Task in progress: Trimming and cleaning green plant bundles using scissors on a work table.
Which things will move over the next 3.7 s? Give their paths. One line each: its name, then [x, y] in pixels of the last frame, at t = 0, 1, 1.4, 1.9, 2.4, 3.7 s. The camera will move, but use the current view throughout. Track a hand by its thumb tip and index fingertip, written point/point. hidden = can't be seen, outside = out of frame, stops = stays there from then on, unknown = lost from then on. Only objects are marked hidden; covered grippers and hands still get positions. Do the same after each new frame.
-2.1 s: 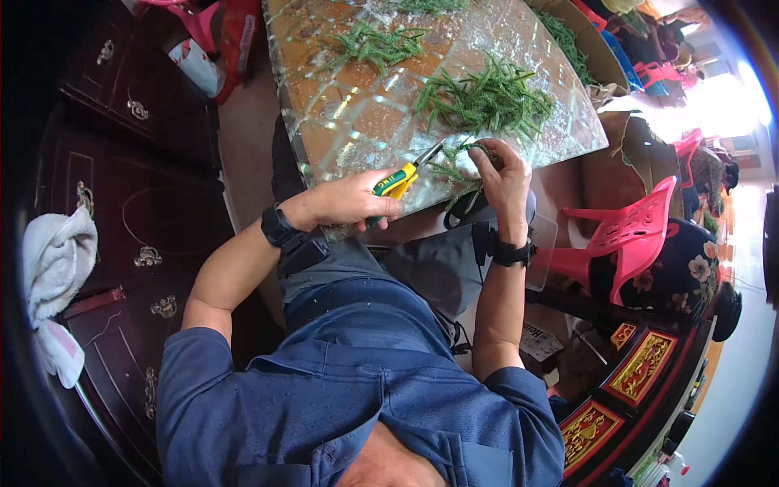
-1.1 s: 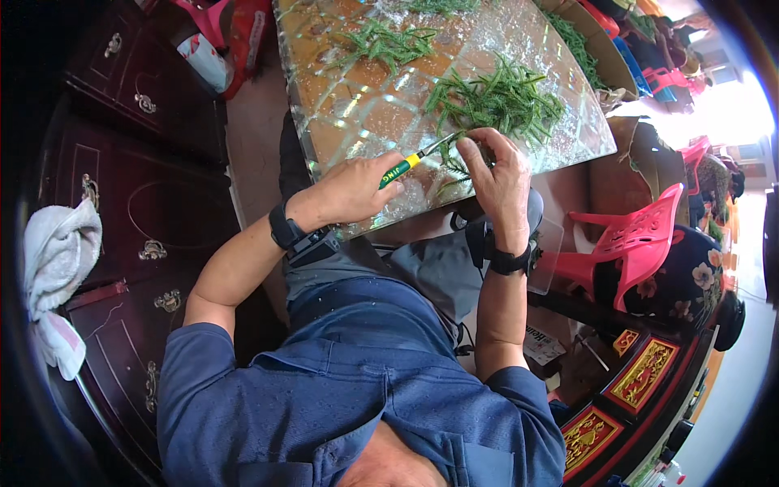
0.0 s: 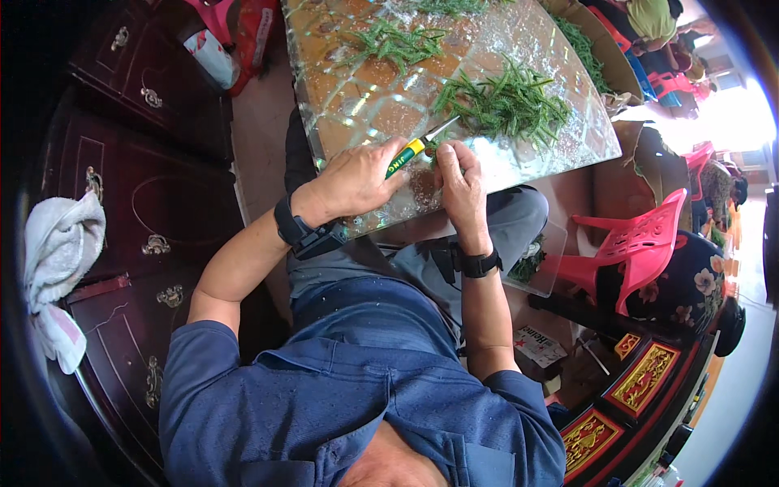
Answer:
yellow and green pliers: [414, 149] [411, 141] [415, 148] [432, 168] [424, 164] [394, 144]
green plant sprig: [433, 158] [430, 159] [431, 162] [445, 181] [438, 174] [465, 135]
left hand: [402, 174]/[403, 144] [398, 169]/[401, 134] [392, 172]/[403, 137] [419, 194]/[420, 164] [414, 191]/[413, 166] [401, 161]/[410, 159]
right hand: [441, 146]/[430, 157] [441, 144]/[429, 159] [438, 143]/[431, 158] [458, 165]/[447, 177] [447, 163]/[442, 171] [467, 147]/[468, 152]

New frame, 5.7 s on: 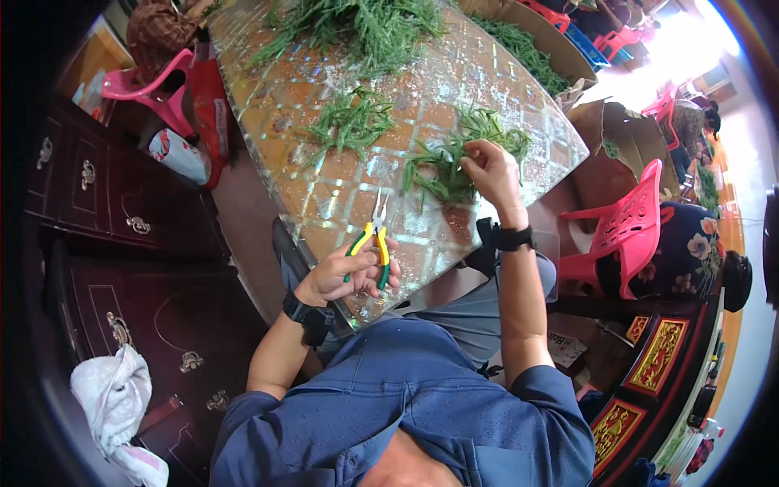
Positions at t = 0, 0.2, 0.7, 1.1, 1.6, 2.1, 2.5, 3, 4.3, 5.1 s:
yellow and green pliers: [372, 237] [366, 237] [400, 236] [412, 213] [402, 210] [388, 206] [389, 209] [405, 220] [391, 208] [386, 203]
green plant sprig: [453, 170] [458, 178] [471, 192] [458, 198] [450, 204] [445, 203] [441, 202] [435, 210] [416, 211] [413, 212]
left hand: [373, 255]/[394, 245] [372, 255]/[388, 240] [409, 269]/[412, 244] [417, 248]/[404, 213] [405, 238]/[392, 210] [395, 230]/[390, 214] [395, 236]/[389, 215] [402, 246]/[398, 210] [390, 238]/[379, 206] [386, 235]/[380, 203]
right hand: [468, 157]/[471, 148] [472, 171]/[478, 163] [482, 180]/[492, 177] [455, 191]/[467, 189] [447, 195]/[458, 192] [454, 172]/[461, 163] [440, 189]/[441, 177] [444, 185]/[444, 190] [408, 201]/[410, 194] [406, 202]/[407, 195]

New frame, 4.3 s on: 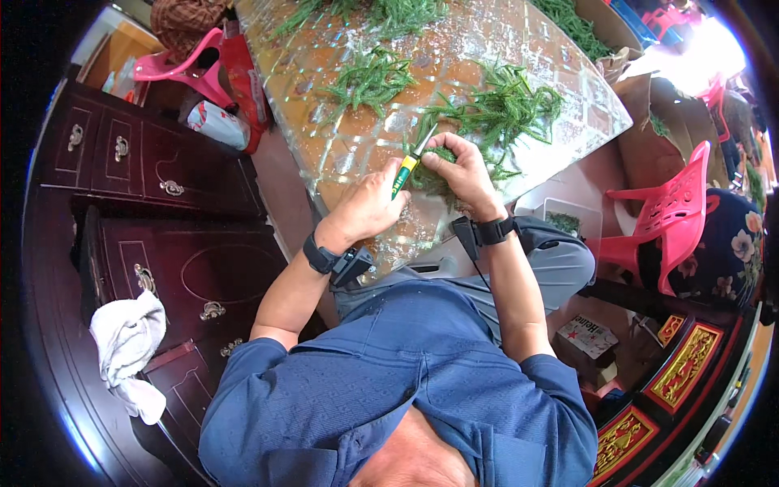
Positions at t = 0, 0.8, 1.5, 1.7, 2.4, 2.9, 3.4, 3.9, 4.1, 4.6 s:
yellow and green pliers: [408, 164] [401, 158] [394, 158] [393, 153] [404, 165] [406, 167] [406, 174] [406, 172] [403, 170] [434, 189]
green plant sprig: [435, 168] [430, 169] [424, 169] [423, 170] [427, 176] [431, 178] [435, 182] [438, 179] [465, 184] [544, 188]
left hand: [405, 194]/[396, 162] [400, 190]/[396, 159] [395, 186]/[385, 165] [391, 182]/[383, 161] [393, 194]/[389, 169] [406, 196]/[399, 175] [406, 197]/[402, 196] [414, 194]/[412, 195] [412, 191]/[415, 189] [434, 212]/[438, 206]
right hand: [424, 157]/[427, 150] [422, 157]/[424, 151] [417, 155]/[416, 153] [416, 158]/[416, 154] [418, 161]/[417, 156] [421, 161]/[419, 161] [421, 165]/[418, 165] [430, 161]/[429, 162] [463, 168]/[459, 171] [568, 177]/[545, 176]

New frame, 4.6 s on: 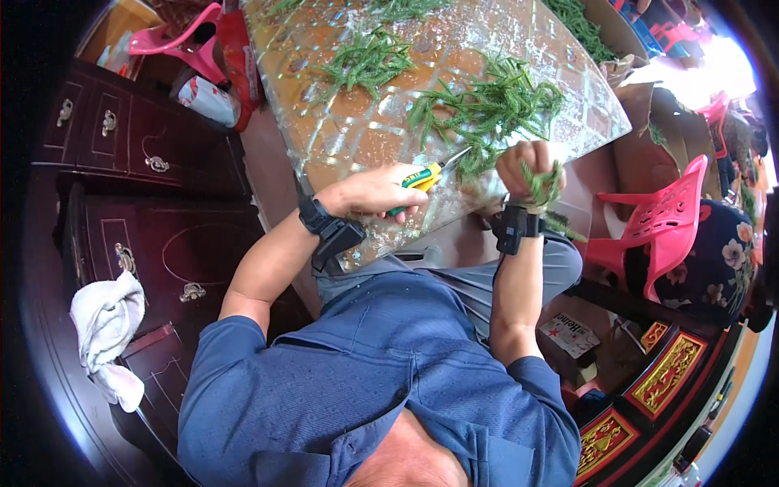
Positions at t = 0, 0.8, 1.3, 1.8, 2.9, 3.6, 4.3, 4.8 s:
yellow and green pliers: [426, 178] [393, 194] [403, 189] [422, 185] [438, 178] [429, 169] [420, 170] [431, 190]
green plant sprig: [477, 158] [477, 158] [473, 162] [507, 157] [510, 177] [494, 169] [476, 169] [476, 177]
left hand: [424, 201]/[429, 195] [397, 218]/[402, 212] [406, 212]/[413, 205] [423, 213]/[432, 201] [443, 210]/[450, 188] [424, 194]/[432, 178] [418, 197]/[415, 175] [430, 220]/[432, 198]
right hand: [566, 176]/[543, 174] [481, 134]/[480, 123] [469, 176]/[481, 170] [510, 165]/[514, 161] [534, 187]/[518, 171] [516, 186]/[506, 165] [493, 174]/[497, 169] [492, 171]/[496, 168]

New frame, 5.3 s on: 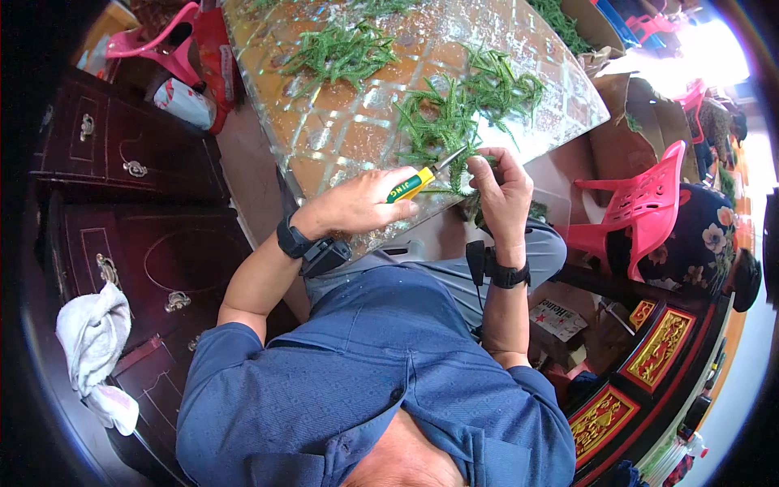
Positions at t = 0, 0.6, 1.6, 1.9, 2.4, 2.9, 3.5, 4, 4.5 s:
yellow and green pliers: [420, 180] [406, 165] [416, 161] [411, 169] [404, 167] [406, 164] [408, 165] [406, 168] [400, 180]
green plant sprig: [459, 166] [451, 163] [437, 170] [433, 176] [432, 176] [429, 176] [428, 173] [423, 175] [418, 188]
left hand: [419, 211]/[414, 185] [401, 194]/[397, 166] [406, 191]/[410, 160] [401, 197]/[403, 165] [401, 196]/[407, 174] [398, 191]/[396, 158] [401, 194]/[401, 160] [398, 199]/[400, 165] [395, 209]/[392, 175]
right hand: [474, 158]/[476, 156] [468, 159]/[468, 154] [446, 161]/[451, 156] [440, 162]/[445, 158] [433, 156]/[435, 155] [432, 159]/[432, 156] [431, 154]/[430, 154] [426, 158]/[425, 159] [420, 170]/[420, 173]

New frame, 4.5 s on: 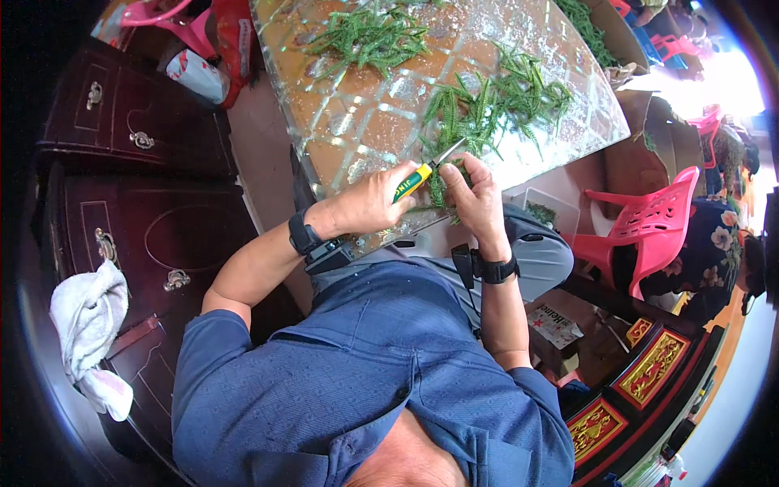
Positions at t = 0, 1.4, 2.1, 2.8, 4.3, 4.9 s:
yellow and green pliers: [421, 174] [406, 179] [389, 181] hidden [382, 160] [380, 160]
green plant sprig: [439, 185] [441, 186] [436, 27] hidden hidden hidden
left hand: [413, 204]/[413, 168] [408, 199]/[418, 191] [384, 195]/[406, 194] [392, 196]/[408, 192] [380, 185]/[401, 170] [381, 183]/[401, 170]
right hand: [443, 167]/[443, 170] [450, 169]/[441, 162] [469, 16]/outside [508, 281]/[478, 225] [475, 167]/[471, 155] [476, 112]/[474, 121]

